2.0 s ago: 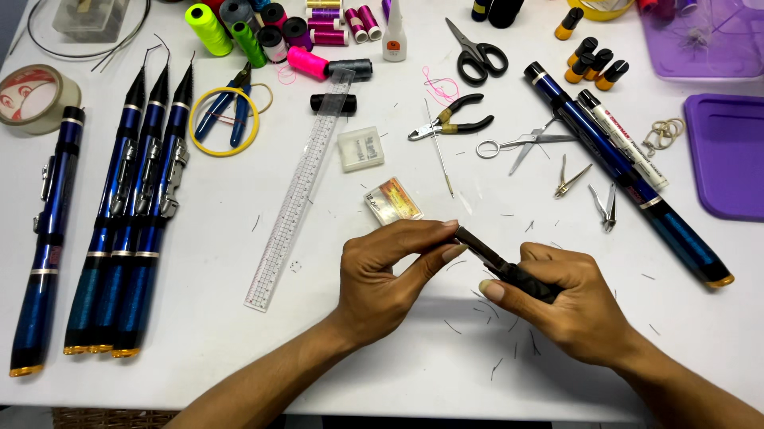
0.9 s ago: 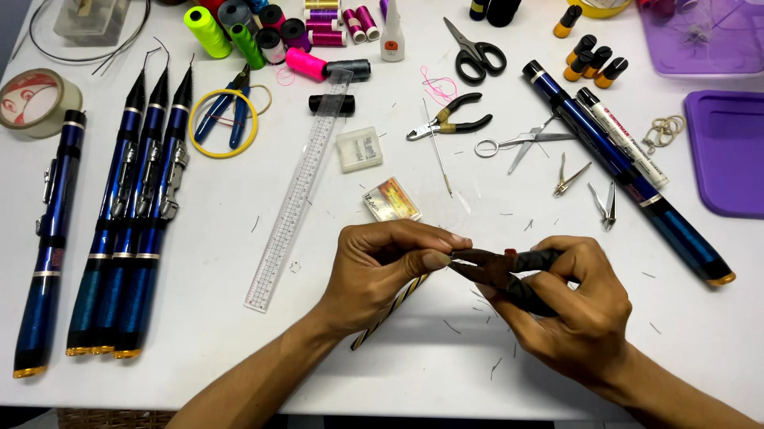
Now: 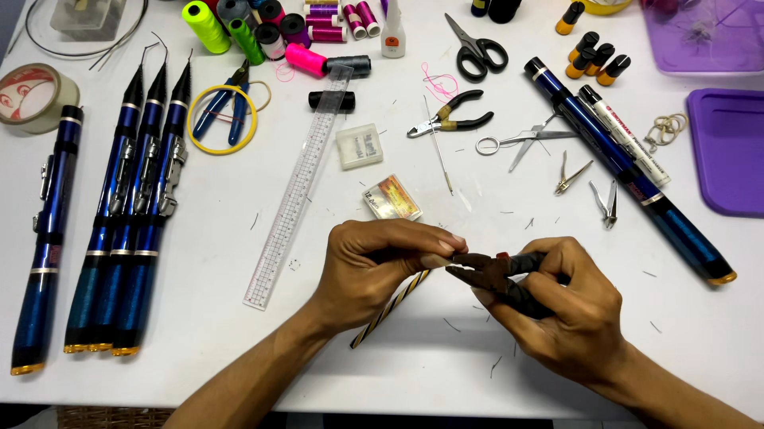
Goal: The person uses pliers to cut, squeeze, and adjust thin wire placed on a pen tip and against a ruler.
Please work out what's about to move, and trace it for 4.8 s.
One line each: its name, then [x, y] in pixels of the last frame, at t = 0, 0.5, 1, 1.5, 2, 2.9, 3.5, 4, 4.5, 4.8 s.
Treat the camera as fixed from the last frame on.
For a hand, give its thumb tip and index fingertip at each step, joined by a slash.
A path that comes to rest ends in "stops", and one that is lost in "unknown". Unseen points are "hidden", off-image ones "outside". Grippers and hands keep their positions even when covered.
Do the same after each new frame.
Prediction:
large black-handled pliers: [501, 274] [517, 259] [519, 241] [522, 239] [523, 237] [553, 220] [520, 217] [511, 216] [504, 214] [498, 215]
clear plastic ruler: [297, 188] [297, 188] [297, 188] [297, 188] [297, 188] [297, 188] [297, 188] [297, 188] [306, 177] [278, 177]
left hand: [442, 256]/[446, 251] [439, 236]/[444, 230] [414, 216]/[427, 232] [410, 211]/[427, 219] [402, 224]/[444, 197] [488, 308]/[509, 270] [398, 268]/[417, 243] [422, 273]/[428, 247] [336, 159]/[331, 147] [380, 197]/[364, 164]
right hand: [483, 286]/[528, 304] [497, 277]/[536, 295] [500, 266]/[532, 274] [500, 266]/[535, 276] [504, 265]/[544, 280] [519, 245]/[548, 256] [509, 243]/[529, 232] [509, 243]/[523, 223] [508, 241]/[519, 219] [508, 238]/[516, 213]

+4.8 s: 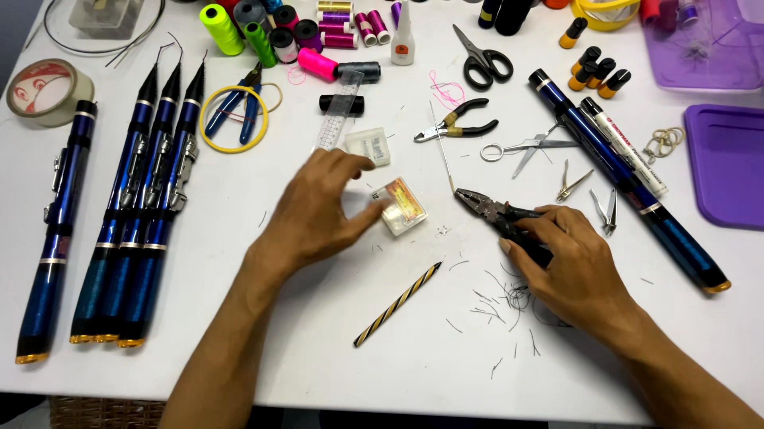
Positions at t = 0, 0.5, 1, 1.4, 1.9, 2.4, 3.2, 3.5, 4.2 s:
large black-handled pliers: [504, 218] [484, 221] [484, 228] stops
small clear box with orange label: [400, 206] [400, 206] [390, 207] [382, 205] [378, 204] [384, 205] [386, 207] stops
left hand: [387, 201]/[372, 168] [404, 234]/[395, 187] [386, 182]/[388, 186] [378, 174]/[387, 186] stops
right hand: [509, 244]/[517, 220] [491, 243]/[501, 220] [420, 211]/[411, 200] [401, 215]/[398, 197] [399, 205]/[392, 197] [400, 207]/[396, 197] [398, 198]/[387, 186] [396, 195]/[389, 194] [400, 200]/[394, 196]

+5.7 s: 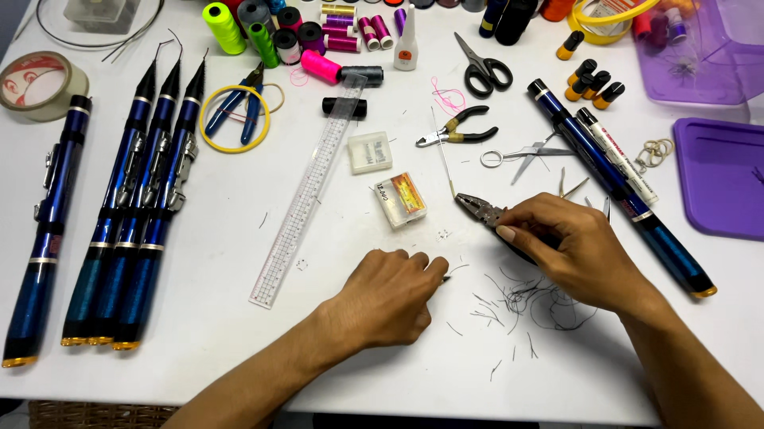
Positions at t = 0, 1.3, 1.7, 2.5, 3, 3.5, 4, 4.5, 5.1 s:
black and gold striped pen: [444, 280] [474, 255] [456, 270] [422, 300] [421, 301] [435, 304] hidden hidden hidden
left hand: [415, 307]/[425, 281] [467, 260]/[474, 240] [457, 261]/[480, 245] [459, 261]/[476, 241] [460, 260]/[478, 238] [469, 276]/[491, 257] [468, 283]/[498, 269] [465, 277]/[496, 263] [478, 283]/[494, 264]
right hand: [503, 232]/[499, 227] [488, 260]/[500, 249] [487, 258]/[505, 254] [516, 251]/[516, 247] [506, 260]/[498, 243] [510, 284]/[492, 247] [497, 281]/[490, 267] [505, 277]/[491, 272] [508, 274]/[497, 278]

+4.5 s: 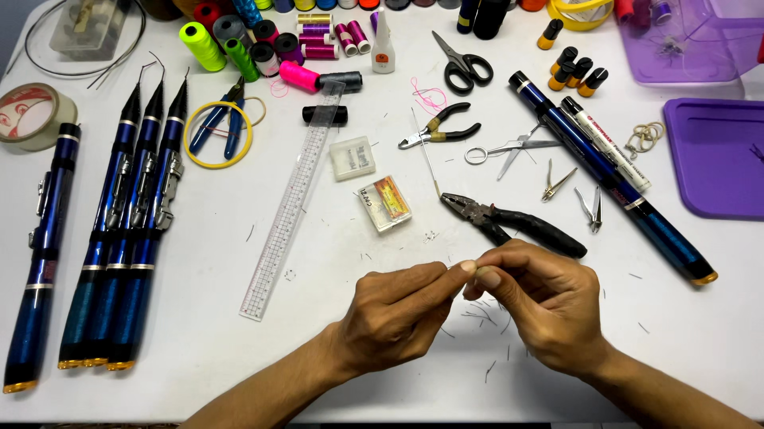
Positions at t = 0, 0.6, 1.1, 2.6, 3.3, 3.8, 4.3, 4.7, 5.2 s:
large black-handled pliers: [499, 220] [499, 220] [496, 221] [503, 282] [506, 282] [505, 282] [506, 283] [511, 283] [508, 276]
black and gold striped pen: hidden hidden hidden hidden hidden hidden hidden [387, 281] [383, 259]
left hand: [444, 279]/[469, 264] [456, 284]/[468, 265] [432, 259]/[442, 246] [417, 276]/[433, 266] [420, 277]/[436, 266] [416, 276]/[437, 268] [412, 274]/[438, 263] [417, 273]/[443, 266] [424, 267]/[433, 263]
right hand: [484, 276]/[471, 272] [485, 274]/[476, 278] [487, 249]/[500, 210] [490, 308]/[541, 304] [494, 309]/[548, 305] [494, 309]/[549, 307] [494, 297]/[547, 299] [512, 278]/[558, 300] [512, 266]/[550, 289]

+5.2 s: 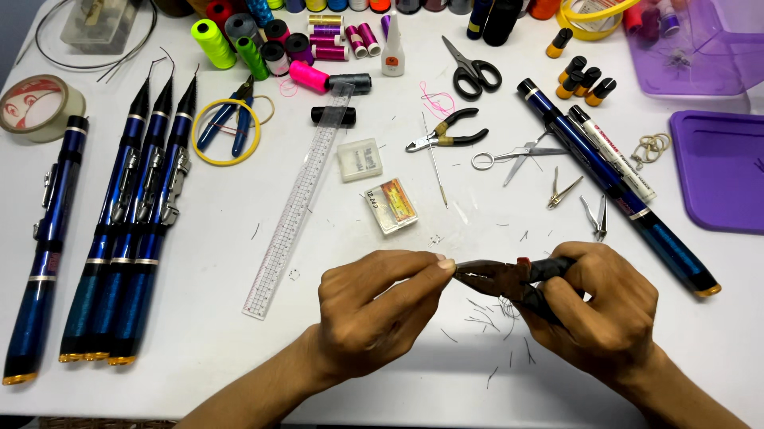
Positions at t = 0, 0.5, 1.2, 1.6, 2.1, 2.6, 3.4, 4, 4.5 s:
large black-handled pliers: [516, 281] [501, 299] [501, 305] [500, 287] [502, 284] [495, 294] [495, 294] [496, 295] [502, 297]
black and gold striped pen: [395, 261] [392, 237] [390, 246] hidden hidden hidden hidden hidden hidden
right hand: [521, 272]/[558, 296] [485, 323]/[525, 329] [485, 324]/[529, 329] [487, 300]/[539, 311] [486, 303]/[531, 310] [484, 318]/[528, 326] [484, 319]/[522, 325] [509, 320]/[496, 283] [525, 310]/[504, 306]

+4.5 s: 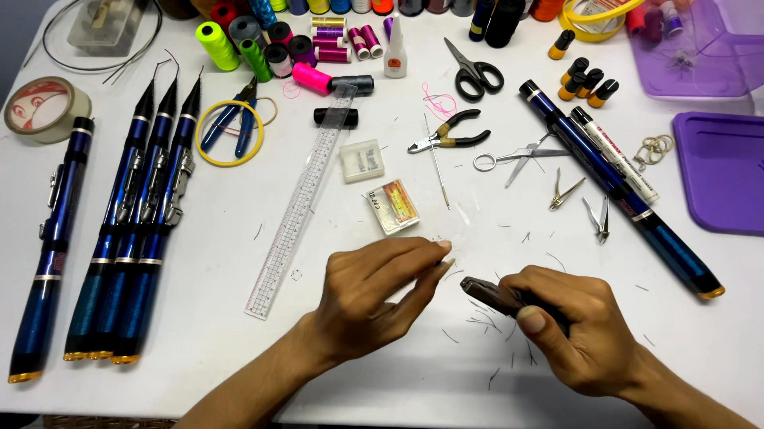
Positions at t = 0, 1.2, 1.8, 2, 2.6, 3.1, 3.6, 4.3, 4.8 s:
large black-handled pliers: [504, 298] [489, 290] [463, 321] [443, 341] [446, 345] [459, 341] [449, 321] [475, 281] [493, 275]
clear plastic ruler: [301, 200] [303, 202] [403, 218] [424, 234] [429, 235] [433, 234] [332, 179] [307, 187] [301, 194]
left hand: [443, 262]/[442, 253] [322, 191]/[302, 175] [397, 222]/[418, 209] [414, 246]/[443, 235] [420, 258]/[443, 240] [438, 266]/[429, 227] [351, 170]/[323, 156] [328, 158]/[306, 142] [440, 262]/[426, 227]
right hand: [527, 311]/[506, 307] [498, 301]/[486, 290] [468, 329]/[467, 319] [451, 351]/[451, 338] [449, 354]/[466, 353] [449, 355]/[449, 338] [452, 336]/[458, 311] [464, 305]/[505, 287] [476, 291]/[533, 315]

